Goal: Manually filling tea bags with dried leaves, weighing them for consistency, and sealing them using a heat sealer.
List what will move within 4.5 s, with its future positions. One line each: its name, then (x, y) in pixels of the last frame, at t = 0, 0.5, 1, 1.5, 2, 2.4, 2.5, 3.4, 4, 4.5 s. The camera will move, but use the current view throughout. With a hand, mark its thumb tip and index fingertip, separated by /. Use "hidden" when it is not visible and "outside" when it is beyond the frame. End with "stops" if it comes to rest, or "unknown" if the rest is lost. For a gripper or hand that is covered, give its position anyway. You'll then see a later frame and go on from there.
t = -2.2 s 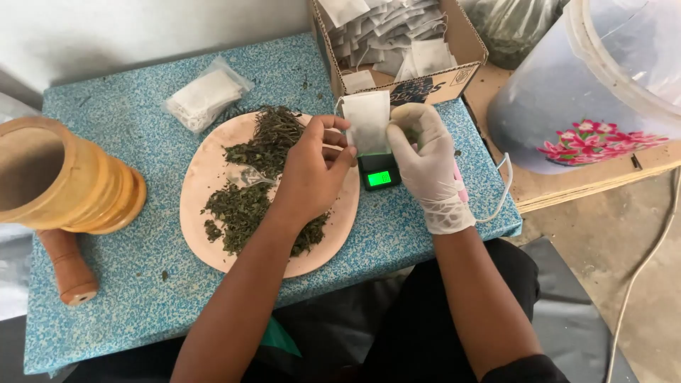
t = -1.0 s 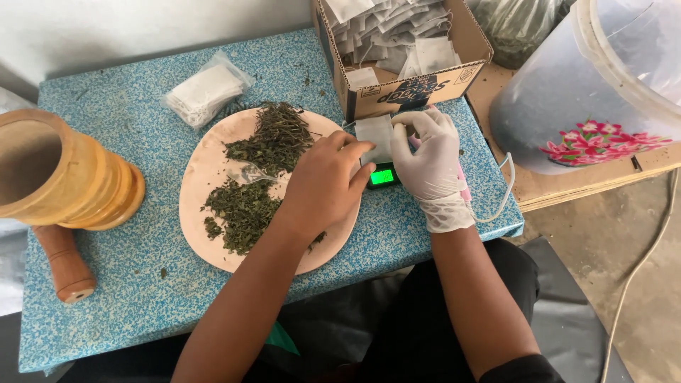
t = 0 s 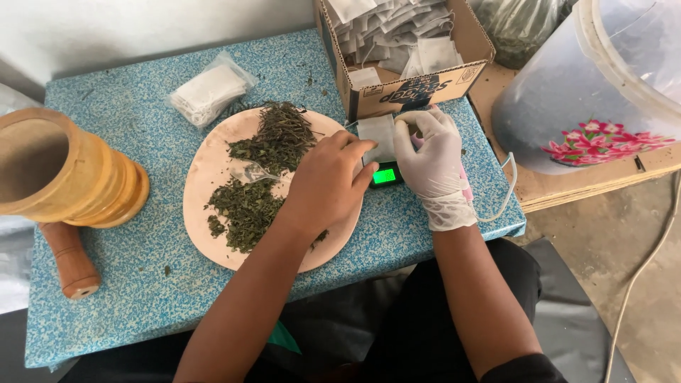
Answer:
left hand: (374, 165)/(373, 145) (374, 168)/(373, 146) (372, 167)/(372, 148) (371, 167)/(371, 148) (371, 166)/(372, 149) (371, 166)/(372, 147) (369, 166)/(369, 145) (353, 135)/(355, 133) (347, 133)/(349, 127) (346, 139)/(338, 109)
right hand: (399, 126)/(394, 121) (400, 123)/(397, 121) (403, 126)/(399, 125) (397, 127)/(396, 127) (384, 134)/(388, 132) (389, 139)/(390, 128) (387, 132)/(389, 118) (381, 129)/(391, 101) (401, 142)/(442, 113) (391, 129)/(395, 114)

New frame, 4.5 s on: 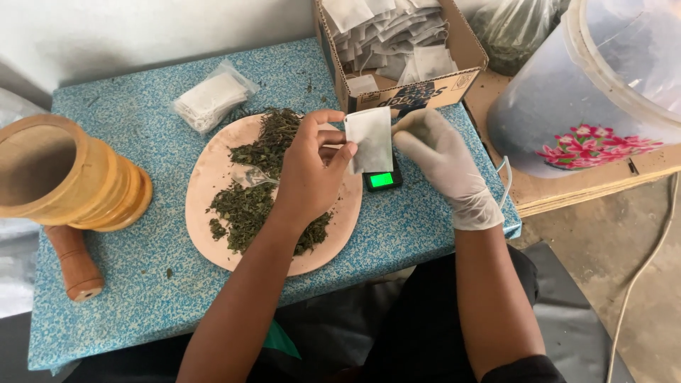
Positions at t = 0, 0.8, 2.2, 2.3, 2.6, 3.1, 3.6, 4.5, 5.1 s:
white tea bag: (369, 140) (376, 143) (354, 124) (342, 124) (281, 138) (254, 163) (238, 164) (237, 164) (253, 173)
clear plastic spoon: (268, 180) (268, 180) (268, 180) (268, 180) (268, 180) (268, 162) (268, 147) (244, 163) (258, 174)
left hand: (347, 145)/(338, 116) (352, 154)/(347, 125) (362, 143)/(350, 122) (344, 141)/(343, 127) (272, 145)/(277, 139) (242, 166)/(242, 164) (244, 166)/(237, 165) (244, 166)/(237, 166) (241, 169)/(257, 153)
right hand: (390, 135)/(394, 120) (383, 144)/(385, 137) (353, 145)/(359, 136) (336, 152)/(340, 136) (308, 174)/(309, 161) (311, 190)/(315, 184) (341, 140)/(342, 135) (337, 143)/(335, 145) (336, 152)/(333, 149)

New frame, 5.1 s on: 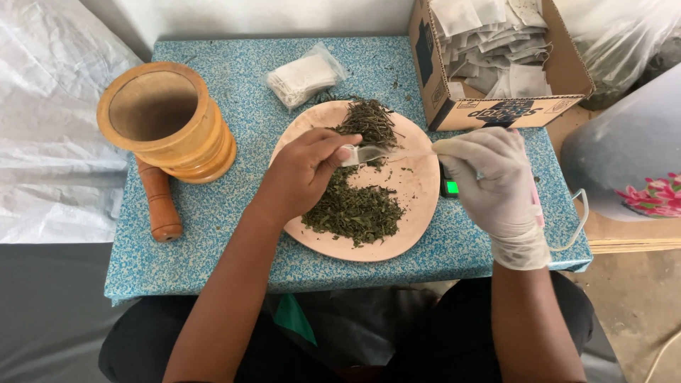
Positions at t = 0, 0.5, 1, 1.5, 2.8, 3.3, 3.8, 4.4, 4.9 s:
white tea bag: (346, 155) (341, 156) (349, 161) (356, 139) (360, 141) (359, 142) (358, 142) (334, 122) (336, 123)
clear plastic spoon: (404, 154) (403, 150) (403, 157) (412, 143) (421, 140) (416, 143) (412, 144) (435, 134) (430, 132)
left hand: (345, 149)/(358, 137) (337, 144)/(348, 127) (348, 148)/(356, 140) (326, 151)/(339, 126) (338, 160)/(345, 128) (341, 160)/(347, 127) (341, 161)/(344, 125) (317, 144)/(314, 103) (324, 145)/(318, 104)
right hand: (437, 151)/(436, 147) (436, 149)/(436, 146) (426, 155)/(423, 152) (440, 144)/(445, 140) (447, 134)/(453, 129) (435, 141)/(440, 135) (431, 141)/(437, 136) (475, 130)/(477, 125) (471, 136)/(474, 129)

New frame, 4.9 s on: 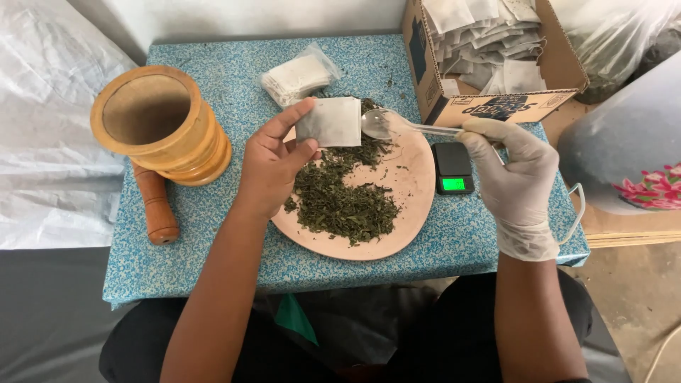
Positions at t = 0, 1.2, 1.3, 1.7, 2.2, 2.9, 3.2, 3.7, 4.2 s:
white tea bag: (329, 121) (349, 138) (348, 137) (348, 139) (345, 134) (303, 102) (327, 103) (414, 143) (459, 131)
clear plastic spoon: (415, 128) (402, 142) (404, 138) (400, 141) (402, 136) (362, 159) (337, 182) stops
left hand: (317, 144)/(310, 103) (329, 157)/(331, 119) (329, 157)/(329, 118) (333, 160)/(332, 118) (328, 157)/(324, 113) (272, 114)/(267, 86) (312, 129)/(301, 95) (396, 159)/(395, 135) (433, 147)/(429, 137)
right hand: (463, 131)/(466, 125) (428, 137)/(433, 130) (433, 136)/(437, 131) (427, 142)/(435, 136) (440, 132)/(443, 126) (391, 160)/(389, 154) (369, 181)/(382, 131) (407, 146)/(421, 141) (467, 126)/(486, 122)

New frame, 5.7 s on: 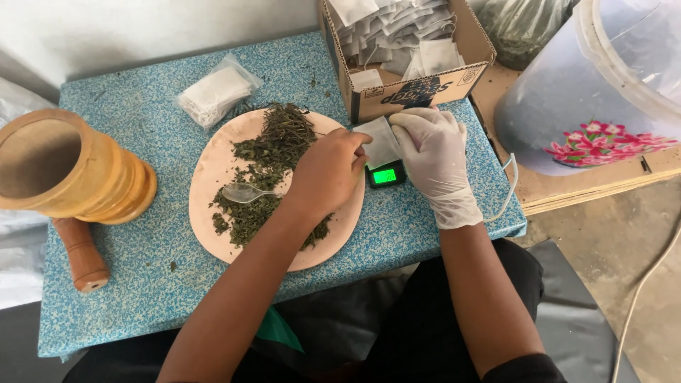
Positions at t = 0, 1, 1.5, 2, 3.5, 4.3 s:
white tea bag: (378, 141) (378, 141) (378, 141) (378, 141) (286, 164) (245, 175)
left hand: (362, 156)/(367, 140) (361, 157)/(367, 140) (362, 157)/(368, 140) (361, 157)/(367, 141) (277, 169)/(260, 123) (257, 180)/(248, 180)
right hand: (394, 129)/(391, 122) (389, 132)/(388, 121) (387, 131)/(388, 122) (385, 131)/(388, 123) (298, 169)/(300, 159) (311, 199)/(313, 192)

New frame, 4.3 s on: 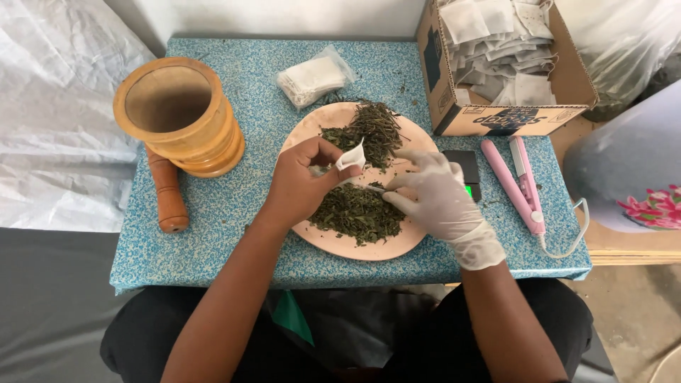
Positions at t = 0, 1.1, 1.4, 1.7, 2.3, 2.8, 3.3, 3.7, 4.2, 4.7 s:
white tea bag: (347, 160) (351, 163) (354, 165) (362, 164) (368, 148) (365, 151) (368, 154) (367, 151) (349, 129) (326, 116)
clear plastic spoon: (360, 185) (416, 158) (421, 157) (410, 161) (424, 145) (413, 150) (416, 153) (415, 151) (445, 135) (396, 146)
left hand: (356, 167)/(343, 166) (361, 172)/(355, 160) (361, 172)/(358, 162) (356, 164)/(370, 148) (343, 166)/(348, 140) (347, 169)/(348, 134) (349, 171)/(351, 136) (345, 170)/(345, 137) (334, 156)/(323, 113) (329, 150)/(307, 102)
right hand: (388, 197)/(388, 191) (473, 153)/(473, 139) (478, 150)/(474, 141) (444, 155)/(456, 127) (465, 131)/(467, 131) (450, 133)/(450, 138) (447, 138)/(445, 138) (453, 135)/(454, 146) (512, 126)/(506, 130) (429, 146)/(431, 148)

